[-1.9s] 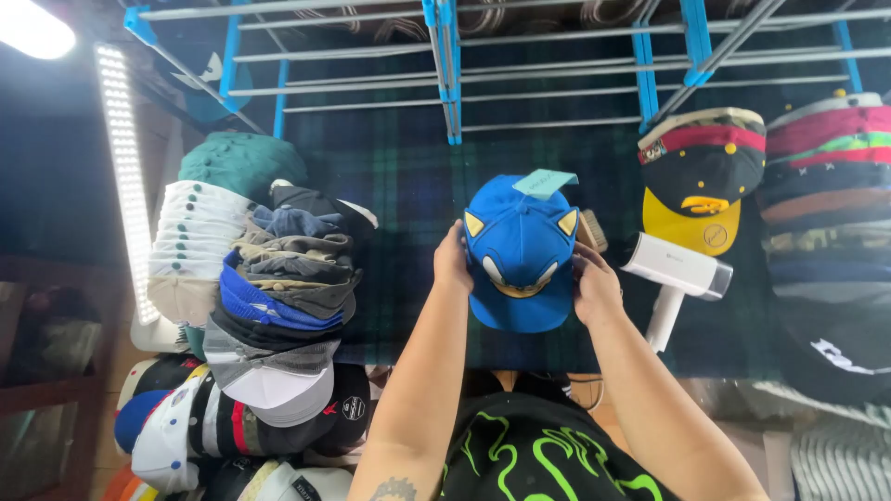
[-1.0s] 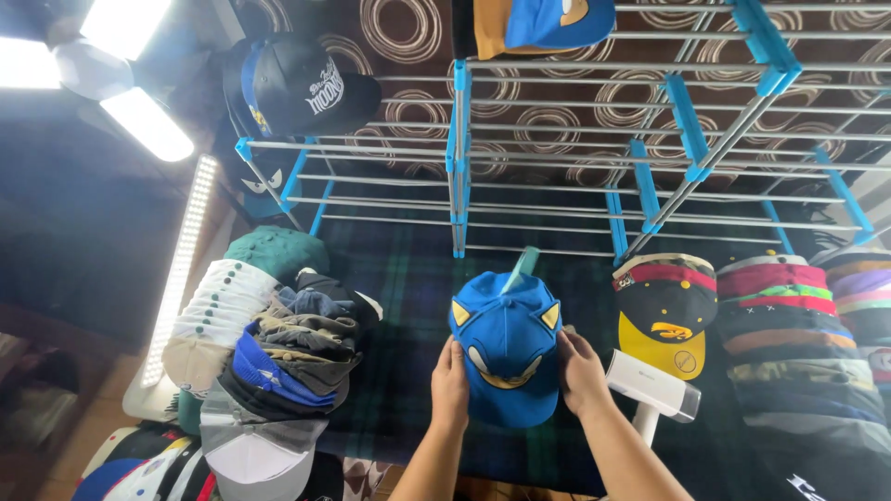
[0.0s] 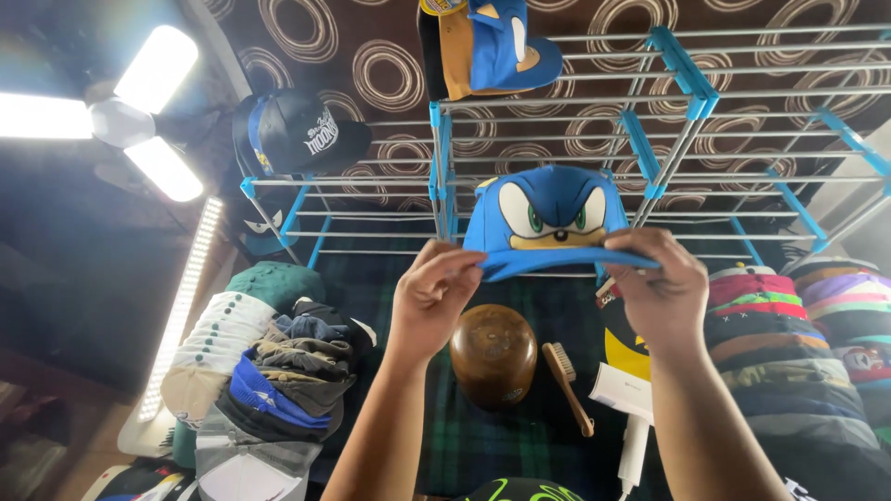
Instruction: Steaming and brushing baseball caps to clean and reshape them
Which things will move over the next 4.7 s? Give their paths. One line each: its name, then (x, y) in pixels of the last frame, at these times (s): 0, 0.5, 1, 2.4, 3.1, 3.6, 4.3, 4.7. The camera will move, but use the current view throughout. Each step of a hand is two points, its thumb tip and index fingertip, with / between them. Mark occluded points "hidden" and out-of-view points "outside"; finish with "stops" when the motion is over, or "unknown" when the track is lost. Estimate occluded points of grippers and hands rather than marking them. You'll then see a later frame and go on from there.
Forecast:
blue Sonic cap: (550, 225) (548, 184) (554, 183) (520, 178) (524, 180) (529, 189) (578, 197) (595, 228)
left hand: (485, 268)/(485, 250) (488, 230)/(493, 214) (493, 247)/(494, 234) (439, 217)/(456, 205) (418, 211)/(459, 185) (442, 224)/(469, 199) (479, 230)/(421, 206) (594, 187)/(557, 117)
right hand: (598, 254)/(604, 245) (612, 231)/(622, 218) (632, 226)/(619, 234) (628, 186)/(603, 200) (632, 217)/(598, 206) (632, 227)/(604, 219) (656, 219)/(636, 189) (645, 253)/(615, 208)

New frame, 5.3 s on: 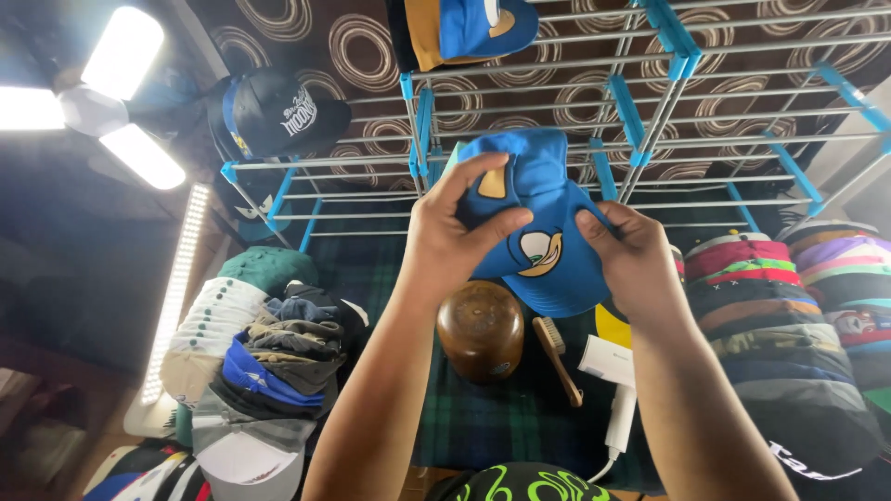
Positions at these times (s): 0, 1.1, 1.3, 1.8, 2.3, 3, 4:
blue Sonic cap: (535, 220) (512, 233) (510, 235) (521, 238) (519, 245) (487, 255) (395, 276)
left hand: (535, 217)/(508, 155) (480, 267)/(478, 246) (474, 268)/(475, 252) (487, 259)/(492, 252) (482, 264)/(489, 257) (450, 272)/(465, 266) (344, 280)/(352, 293)
right hand: (576, 214)/(565, 219) (591, 237)/(585, 240) (590, 245)/(583, 246) (595, 249)/(568, 257) (594, 262)/(563, 266) (551, 276)/(526, 258) (457, 292)/(434, 289)

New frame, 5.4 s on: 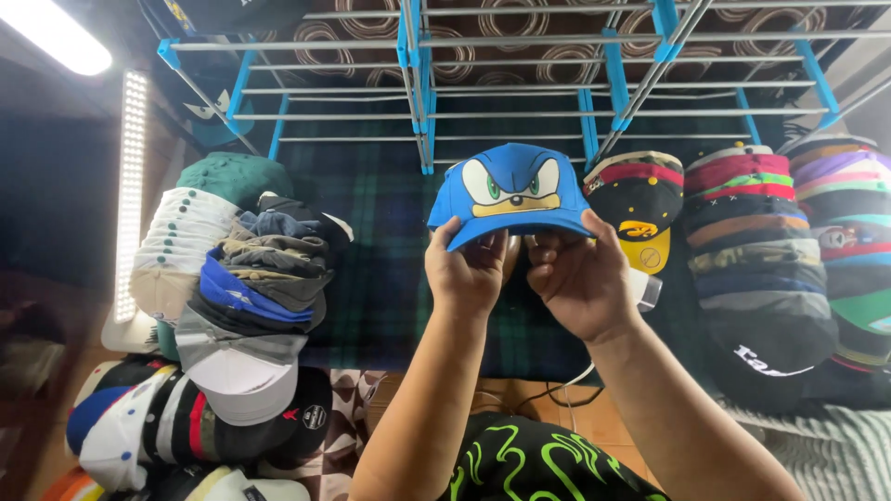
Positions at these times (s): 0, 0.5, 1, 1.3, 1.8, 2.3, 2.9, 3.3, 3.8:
blue Sonic cap: (511, 195) (537, 210) (540, 230) (543, 225) (542, 217) (659, 184) (535, 216) (483, 205) (500, 212)
left hand: (456, 217)/(469, 216) (479, 232)/(483, 233) (485, 248)/(491, 251) (494, 247)/(499, 257) (498, 250)/(504, 250) (539, 265)/(535, 248) (483, 254)/(484, 255) (459, 247)/(459, 251) (465, 255)/(466, 253)
right hand: (589, 213)/(556, 229) (601, 263)/(621, 222) (607, 266)/(613, 248) (613, 250)/(616, 239) (642, 246)/(621, 233) (612, 255)/(622, 223) (551, 240)/(595, 186) (469, 235)/(470, 183) (526, 214)/(502, 183)

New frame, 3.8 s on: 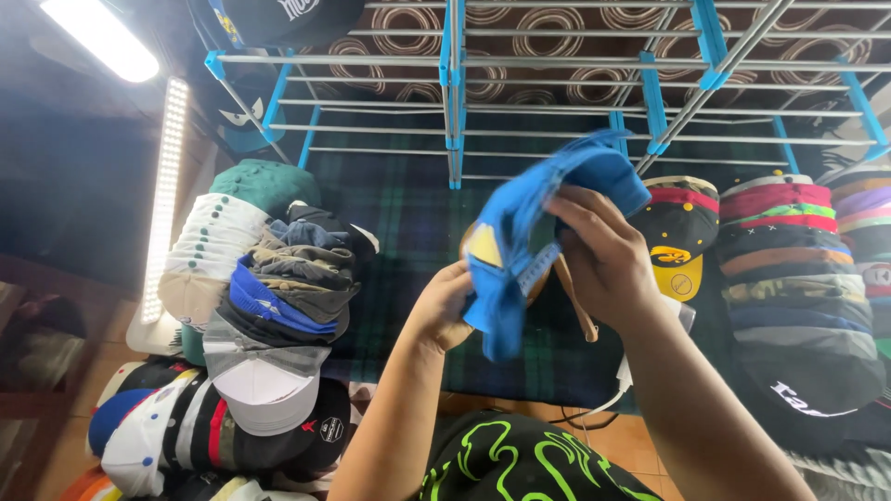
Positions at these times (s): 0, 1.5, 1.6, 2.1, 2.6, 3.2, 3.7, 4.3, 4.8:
blue Sonic cap: (536, 230) (595, 253) (590, 269) (597, 286) (601, 277) (571, 253) (606, 301) (652, 333) (566, 239)
left hand: (495, 271)/(496, 268) (534, 275)/(501, 216) (525, 301)/(523, 255) (532, 305)/(556, 253) (523, 284)/(546, 234) (450, 248)/(512, 214) (501, 238)/(559, 232) (545, 263)/(590, 264) (451, 234)/(515, 223)
right hand: (566, 234)/(543, 201) (656, 314)/(647, 260) (661, 331)/(650, 283) (717, 254)/(669, 239) (706, 247)/(665, 242) (644, 263)/(626, 237) (712, 252)/(652, 235) (777, 275)/(699, 255) (655, 289)/(637, 252)

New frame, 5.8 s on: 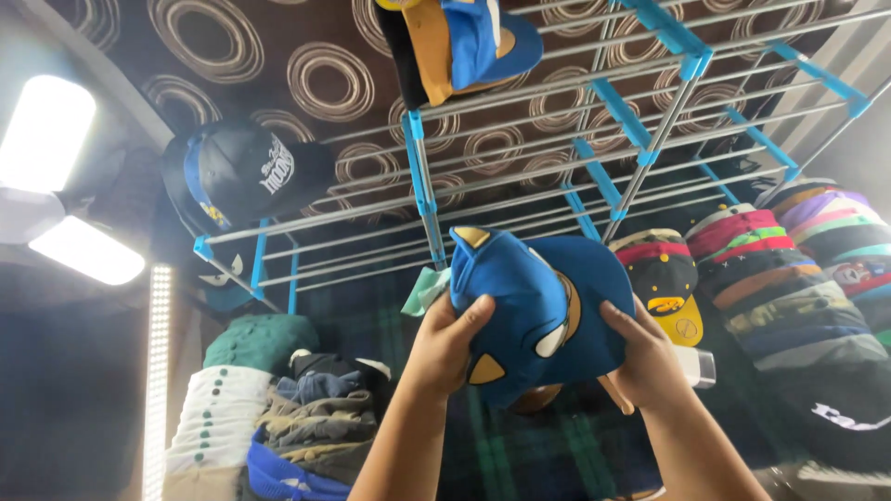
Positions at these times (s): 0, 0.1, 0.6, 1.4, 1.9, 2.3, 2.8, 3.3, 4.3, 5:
blue Sonic cap: (536, 313) (546, 277) (548, 40) (508, 2) (486, 25) (482, 31) (487, 23) (497, 13) (490, 23) (498, 58)
left hand: (487, 300)/(501, 279) (496, 261)/(505, 240) outside outside outside outside outside outside (372, 44)/(355, 51) (453, 282)/(456, 275)
right hand: (592, 331)/(602, 285) (606, 311)/(620, 263) (623, 29)/(619, 1) outside (537, 13)/(543, 0) (533, 25)/(539, 9) outside outside (551, 25)/outside (595, 246)/(577, 224)

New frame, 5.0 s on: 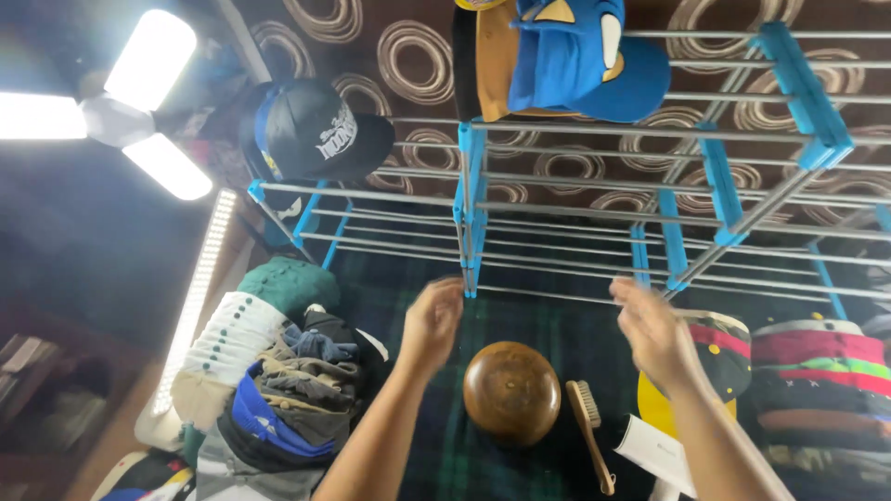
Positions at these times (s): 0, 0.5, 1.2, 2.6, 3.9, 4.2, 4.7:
black cap with yellow brim: (703, 383) (703, 383) (703, 383) (692, 383) (529, 428) (482, 477) (476, 496)
left hand: (457, 301)/(463, 295) (492, 449)/(505, 424) (488, 458)/(505, 422) (657, 396)/(644, 380) (486, 476)/(490, 452) (371, 478)/(424, 437) (363, 432)/(394, 413)
right hand: (624, 315)/(615, 285) (541, 471)/(536, 440) outside/(595, 490) (724, 425)/(737, 416) (583, 481)/(575, 451) (535, 498)/(543, 493) outside

